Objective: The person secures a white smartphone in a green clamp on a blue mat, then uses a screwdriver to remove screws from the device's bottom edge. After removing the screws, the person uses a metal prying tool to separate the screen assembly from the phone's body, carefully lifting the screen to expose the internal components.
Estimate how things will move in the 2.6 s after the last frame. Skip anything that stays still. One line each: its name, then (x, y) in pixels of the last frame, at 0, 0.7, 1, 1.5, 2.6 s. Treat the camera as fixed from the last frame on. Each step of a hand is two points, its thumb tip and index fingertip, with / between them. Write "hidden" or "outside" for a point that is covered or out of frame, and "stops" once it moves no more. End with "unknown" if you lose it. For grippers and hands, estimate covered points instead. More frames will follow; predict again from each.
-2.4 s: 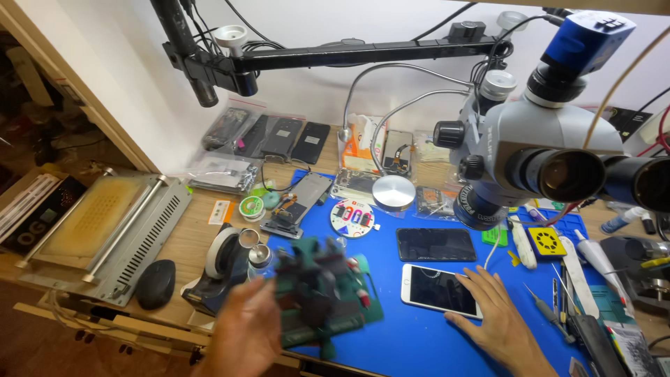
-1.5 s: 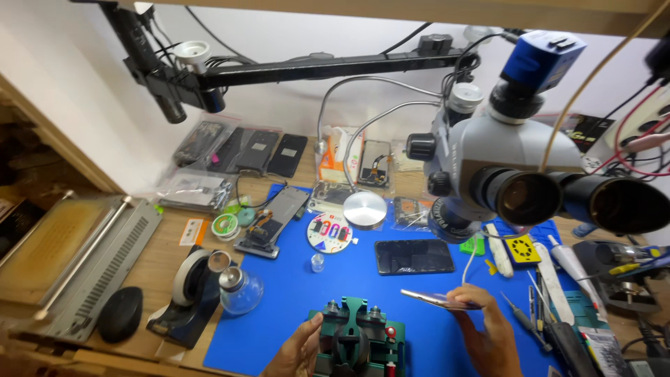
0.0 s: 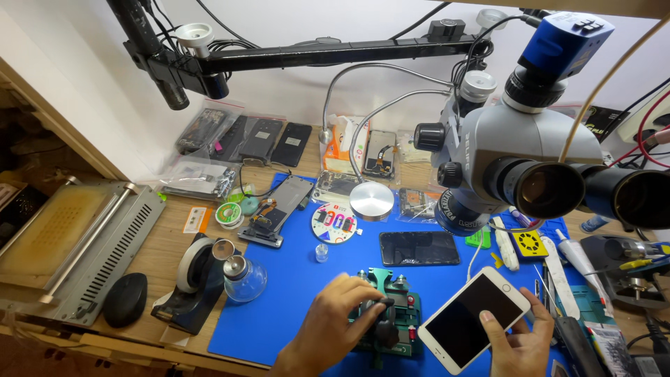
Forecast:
green phone clamp: (383, 317) (371, 314) (368, 314) (375, 317) (376, 318)
white smartphone: (473, 319) (459, 333) (419, 331) (389, 317) (376, 312)
left hand: (384, 311)/(383, 308) (379, 235)/(383, 232) (368, 226)/(392, 247) (351, 281)/(350, 261) (343, 317)/(347, 299)
right hand: (485, 319)/(527, 298) (493, 340)/(499, 311) (450, 342)/(456, 306) (432, 325)/(430, 299) unknown

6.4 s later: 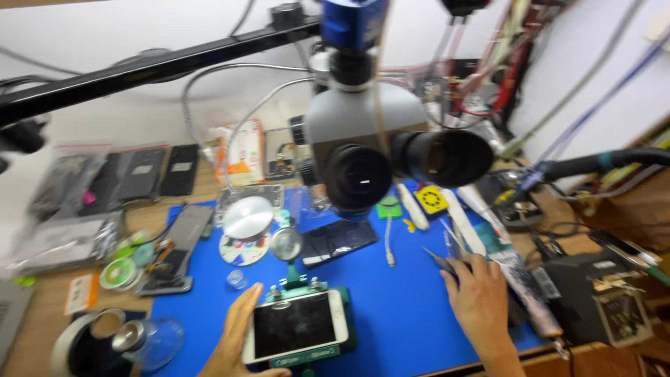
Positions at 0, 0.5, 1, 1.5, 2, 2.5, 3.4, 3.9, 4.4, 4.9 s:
green phone clamp: (301, 325) (327, 309) stops
white smartphone: (295, 326) (321, 310) stops
left hand: outside/(263, 295) outside outside outside outside outside outside outside outside outside
right hand: (446, 280)/(450, 265) (400, 297)/(394, 295) outside outside outside outside outside outside outside outside

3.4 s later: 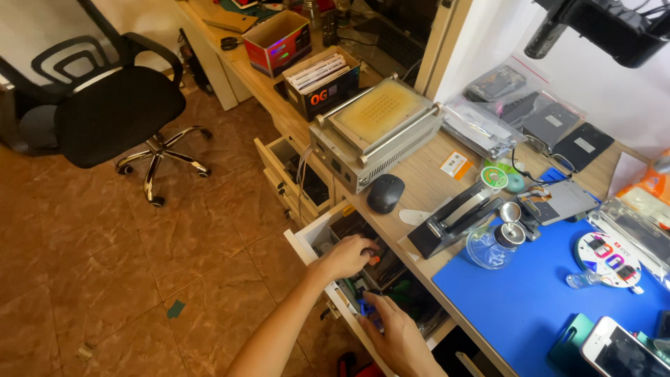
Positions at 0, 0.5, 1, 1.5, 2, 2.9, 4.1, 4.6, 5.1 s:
wooden drawer with white interior: (364, 283) (364, 283) (364, 283) (373, 277) (405, 273) hidden hidden hidden hidden
slim dark metal screwdriver: hidden (366, 264) (466, 295) (538, 313) (562, 348) outside outside outside outside
slim silver metal screwdriver: hidden (370, 271) (475, 296) (552, 318) (576, 353) outside outside stops
left hand: (370, 256)/(378, 258) (365, 248)/(367, 247) (452, 346)/(459, 333) outside/(432, 345) (481, 362)/(493, 330) outside outside outside outside
right hand: (359, 322)/(361, 304) (384, 322)/(377, 313) (462, 306)/(447, 284) (535, 326)/(520, 303) (560, 366)/(541, 337) outside outside outside outside

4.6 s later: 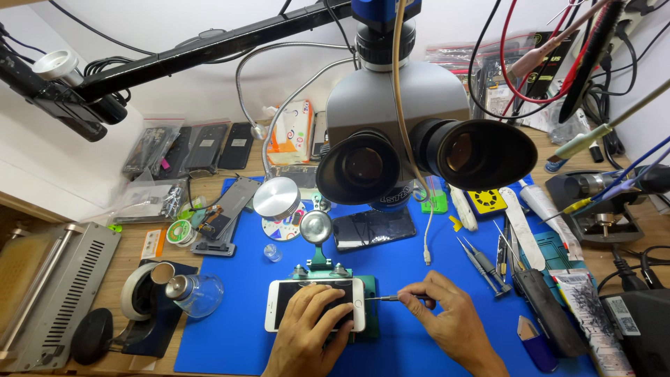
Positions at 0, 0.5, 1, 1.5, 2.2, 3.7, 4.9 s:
slim dark metal screwdriver: (401, 298) (401, 299) (396, 301) (398, 300) (393, 299) (404, 294) (454, 258)
left hand: (351, 327)/(350, 311) (360, 333)/(363, 315) (364, 337)/(364, 315) (362, 340)/(364, 314) (362, 340)/(358, 318) (361, 343)/(358, 317) (355, 345)/(353, 320)
right hand: (403, 305)/(399, 302) (401, 305)/(398, 308) (404, 303)/(400, 313) (404, 300)/(401, 306) (384, 301)/(383, 296) (381, 295)/(384, 303) (415, 279)/(414, 277)

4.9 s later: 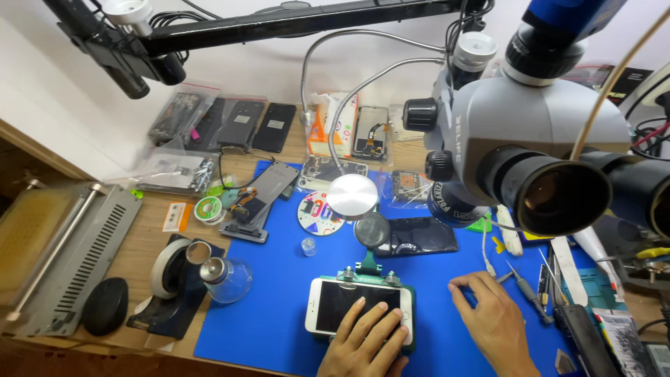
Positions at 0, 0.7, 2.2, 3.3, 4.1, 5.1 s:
slim silver metal screwdriver: (529, 294) (529, 294) (446, 326) (441, 326) (438, 323) (436, 318)
left hand: (409, 362)/(406, 334) (409, 369)/(410, 343) (413, 355)/(419, 340) stops
right hand: (455, 296)/(453, 293) (466, 310)/(468, 275) (436, 338)/(443, 330) (441, 333)/(441, 339) (426, 331)/(426, 333) (413, 326)/(418, 335)

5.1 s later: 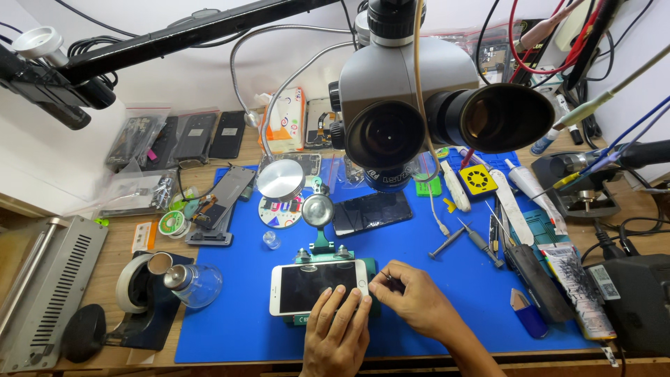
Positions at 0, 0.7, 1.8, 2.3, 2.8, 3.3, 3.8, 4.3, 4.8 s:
slim silver metal screwdriver: (394, 281) (440, 273) (463, 281) stops
thin metal prying tool: (494, 232) (494, 232) hidden hidden hidden (487, 232) (482, 239) (423, 267) (410, 276)
left hand: (366, 317)/(371, 305) (369, 322)/(370, 303) (366, 324)/(360, 310) (370, 310)/(361, 309) (371, 311)/(362, 309) (305, 299)/(302, 292) (325, 305)/(324, 298) (372, 309)/(357, 288) (375, 310)/(362, 286)
right hand: (373, 292)/(379, 299) (426, 273)/(429, 271) (486, 239)/(488, 232) (500, 244)/(505, 238) (497, 249)/(503, 243) (492, 244)/(497, 240) (489, 248)/(489, 235) (415, 275)/(422, 261) (396, 279)/(401, 276)

